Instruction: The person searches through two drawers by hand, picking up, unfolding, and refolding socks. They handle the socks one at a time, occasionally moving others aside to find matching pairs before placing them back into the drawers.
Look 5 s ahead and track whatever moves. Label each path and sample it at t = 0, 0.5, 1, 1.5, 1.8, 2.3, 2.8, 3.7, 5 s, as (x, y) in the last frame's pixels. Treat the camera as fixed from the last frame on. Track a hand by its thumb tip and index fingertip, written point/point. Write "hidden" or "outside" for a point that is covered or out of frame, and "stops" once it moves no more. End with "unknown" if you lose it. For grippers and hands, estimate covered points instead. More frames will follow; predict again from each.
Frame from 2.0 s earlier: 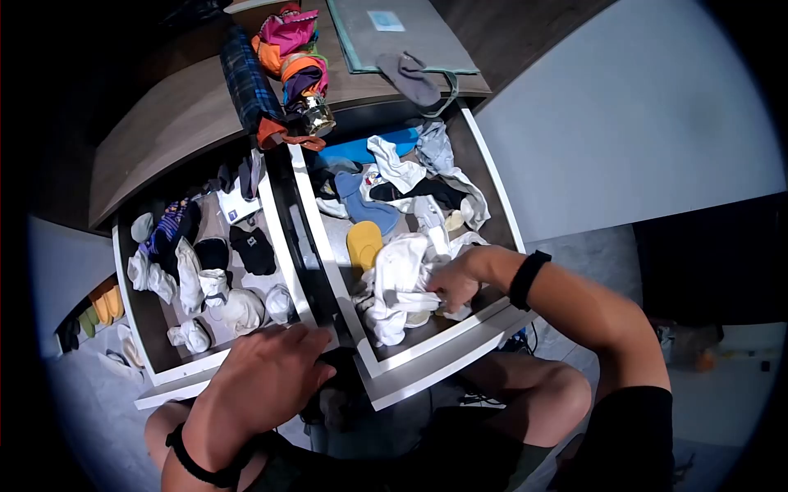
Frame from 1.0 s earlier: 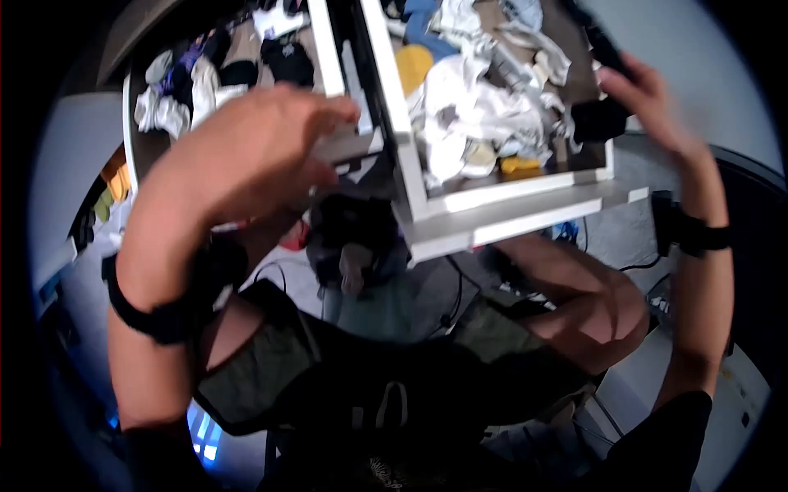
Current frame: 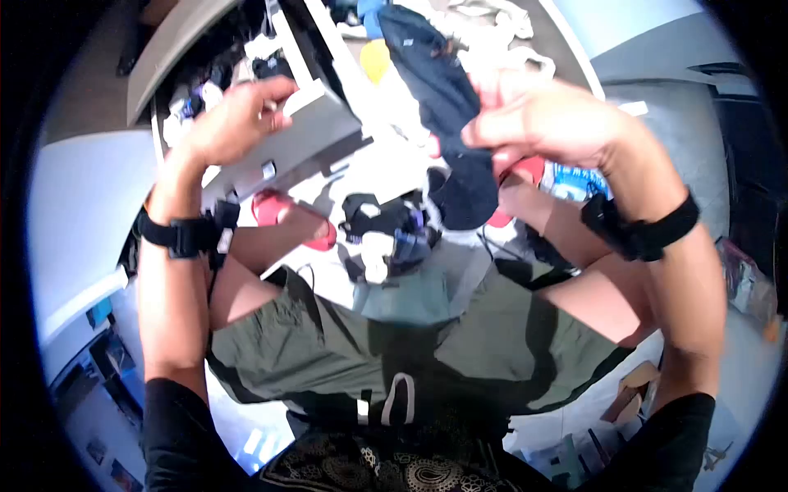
black sock: (446, 113) outside hidden hidden hidden hidden hidden hidden hidden
white sock with panda print: hidden hidden hidden (465, 24) outside (382, 19) outside hidden outside
white ankle sock: (419, 79) (419, 79) (419, 79) (419, 79) (419, 79) (419, 80) (418, 81) outside outside
blue and grey striped socks: hidden hidden hidden hidden hidden hidden hidden (387, 15) (455, 46)
left hand: (279, 119)/(295, 95) (279, 118)/(290, 91) (309, 105)/(321, 70) (289, 81)/(301, 53) (281, 63)/(295, 39) outside/(370, 2) outside outside outside
right hand: (461, 137)/(451, 134) (447, 120)/(429, 114) (580, 8)/(558, 14) (493, 71)/(487, 57) (497, 3)/outside outside (446, 118)/(437, 125) outside (510, 40)/(518, 39)

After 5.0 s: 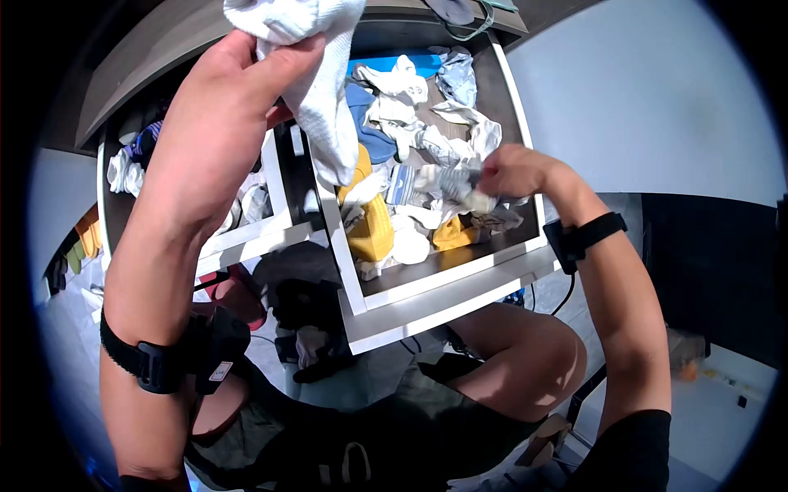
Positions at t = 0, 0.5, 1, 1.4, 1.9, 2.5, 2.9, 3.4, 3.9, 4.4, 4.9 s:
white ankle sock: (314, 68) (339, 65) hidden hidden hidden hidden hidden hidden (381, 143) stops
blue and grey striped socks: (433, 184) (395, 182) (499, 165) (434, 168) (444, 143) (394, 192) (440, 186) (418, 190) (399, 205) (320, 255) (199, 120)
left hand: (319, 44)/(321, 33) (341, 55)/(349, 44) (393, 136)/(390, 103) (451, 199)/(445, 189) (443, 159)/(451, 169) (387, 123)/(420, 135) (456, 187)/(464, 176) (376, 123)/(420, 135) (409, 186)/(422, 198) (395, 205)/(389, 201) (164, 134)/(160, 110)
right hand: (485, 190)/(490, 185) (419, 191)/(408, 186) (569, 176)/(559, 160) (482, 231)/(472, 198) (521, 163)/(510, 130) (482, 183)/(454, 147) (527, 141)/(500, 122) (495, 159)/(476, 132) (483, 156)/(466, 122) (408, 228)/(392, 204) (604, 165)/(593, 157)

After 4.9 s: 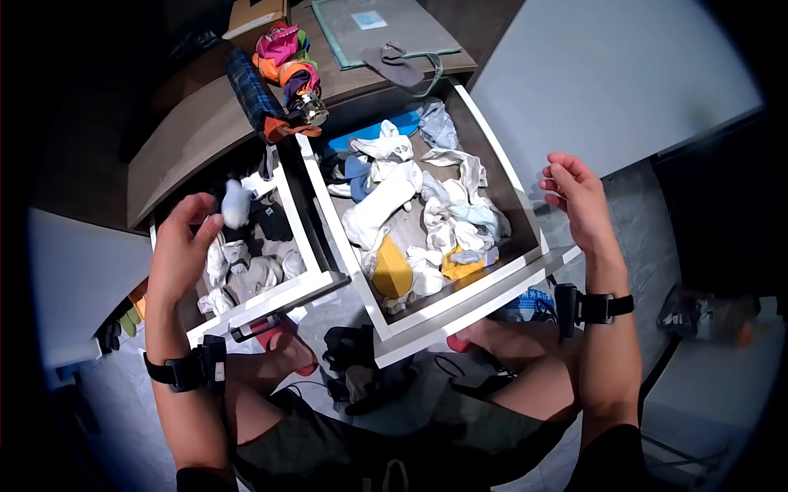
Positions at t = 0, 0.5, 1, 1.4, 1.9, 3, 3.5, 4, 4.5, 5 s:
pale blue-grey sock: (437, 125) (437, 125) (437, 125) (433, 129) (480, 135) (430, 343) (368, 255) (351, 217) (316, 297) (196, 260)
left hand: (217, 220)/(209, 203) (322, 276)/(313, 263) (321, 276)/(315, 257) (316, 277)/(314, 247) (315, 275)/(314, 251) (375, 342)/(399, 339) (324, 288)/(341, 241) (274, 258)/(289, 235) outside/(305, 476) (295, 459)/(316, 429)
right hand: (554, 163)/(546, 160) (534, 187)/(534, 177) (435, 219)/(433, 198) (430, 164)/(431, 150) (518, 122)/(506, 103) (437, 318)/(430, 282) (328, 351)/(294, 315) (299, 248)/(273, 214) (246, 301)/(254, 297) (286, 251)/(287, 241)

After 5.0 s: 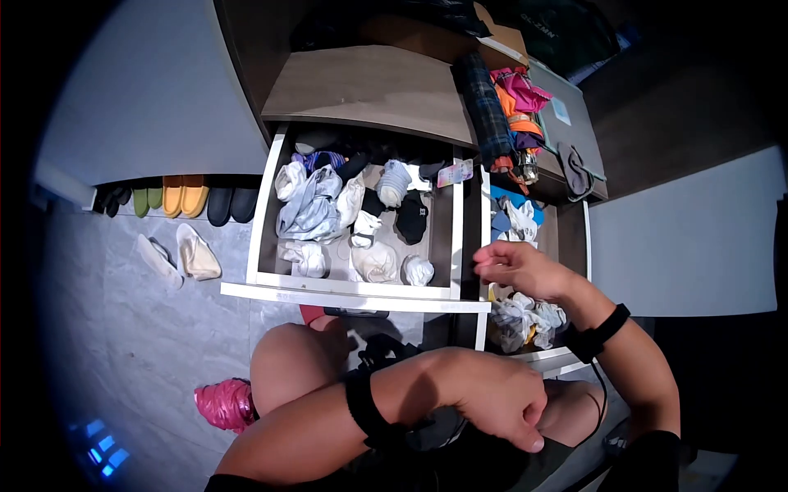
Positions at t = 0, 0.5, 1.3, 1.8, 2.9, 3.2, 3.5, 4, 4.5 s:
white ankle sock: (511, 261) (511, 261) (526, 273) (632, 330) (524, 227) (522, 233) (529, 247) (561, 273) (576, 294)
white ankle sock: (514, 325) (514, 325) (514, 325) (514, 325) (514, 325) (514, 325) (514, 325) (509, 329) (571, 307)
white and grey crumpled sock: hidden hidden hidden hidden (521, 322) (509, 324) (568, 260) (553, 264) (553, 264)
left hand: (536, 446)/(516, 428) (509, 441)/(493, 424) (535, 390)/(529, 372) (605, 340)/(595, 309) (557, 203)/(547, 203) (558, 214)/(538, 203) (565, 226)/(544, 215) (582, 259)/(565, 253) (568, 297)/(559, 283)
right hand: (484, 274)/(477, 263) (549, 290)/(550, 276) (553, 281)/(550, 273) (640, 328)/(640, 316) (555, 322)/(543, 292) (524, 326)/(507, 315) (573, 271)/(579, 259) (521, 343)/(508, 335) (588, 320)/(589, 298)

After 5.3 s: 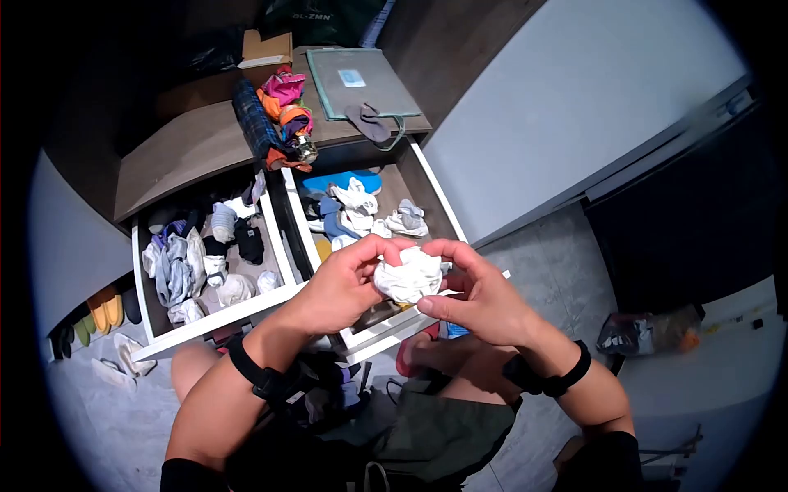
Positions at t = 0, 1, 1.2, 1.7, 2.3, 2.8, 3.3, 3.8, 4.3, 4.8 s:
short white sock: hidden (343, 275) (338, 282) (355, 209) (291, 182) (266, 171) (261, 170) (259, 163) (259, 173) (266, 174)
small black sock: hidden (310, 206) (310, 206) (310, 206) (310, 206) (310, 206) (310, 212) (364, 178) (378, 211) hidden
left hand: (398, 288)/(401, 266) (261, 269)/(263, 251) (277, 260)/(281, 244) (345, 238)/(340, 208) (276, 192)/(279, 172) (253, 175)/(254, 156) (247, 174)/(248, 156) (243, 170)/(245, 148) (245, 183)/(247, 155) (252, 181)/(254, 155)
right hand: (422, 306)/(426, 251) (382, 272)/(378, 269) (352, 298)/(338, 284) (370, 227)/(360, 218) (382, 239)/(382, 218) (326, 215)/(318, 198) (323, 226)/(312, 221) (375, 175)/(362, 159) (388, 210)/(372, 184) (375, 238)/(371, 238)

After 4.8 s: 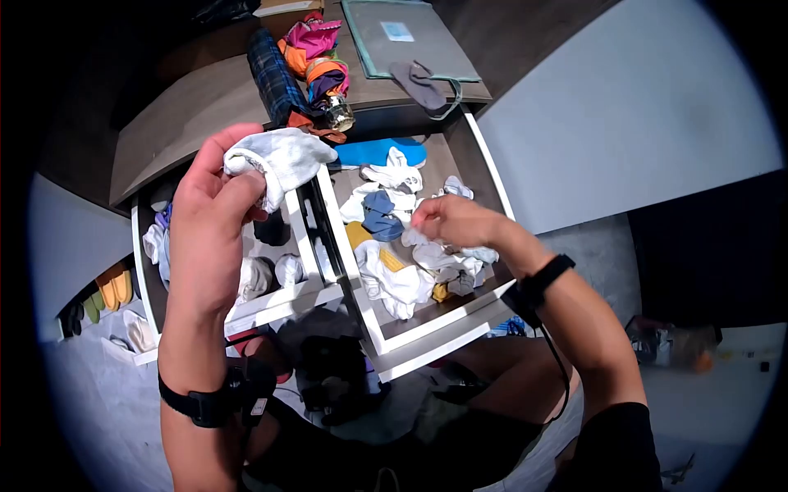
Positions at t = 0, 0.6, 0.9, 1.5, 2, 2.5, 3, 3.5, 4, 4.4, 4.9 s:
white sock with panda print: (395, 173) (405, 202) (451, 193) (478, 240) (486, 244) (499, 255) (508, 246) (470, 274) hidden hidden hidden
white and grey crumpled sock: (454, 189) (454, 189) (454, 189) (454, 189) (454, 189) (454, 189) (454, 189) (454, 189) (454, 189) (454, 189) (453, 212)
short white sock: (278, 159) (277, 154) (325, 178) (401, 233) (408, 240) (410, 249) (387, 259) (420, 338) (407, 297) (415, 307) (411, 294)
left hand: (256, 172)/(261, 128) (258, 164)/(266, 127) (303, 195)/(315, 158) (390, 241)/(392, 205) (383, 219)/(370, 199) (396, 237)/(384, 222) (360, 245)/(386, 228) (432, 298)/(433, 302) (396, 296)/(384, 299) (394, 314)/(387, 299) (392, 311)/(387, 294)
right hand: (422, 231)/(417, 229) (417, 217)/(413, 208) (466, 179)/(463, 183) (497, 248)/(486, 237) (516, 215)/(487, 219) (526, 218)/(495, 230) (523, 236)/(500, 210) (468, 272)/(467, 259) (417, 315)/(413, 312) (475, 285)/(470, 284) (457, 215)/(455, 214)

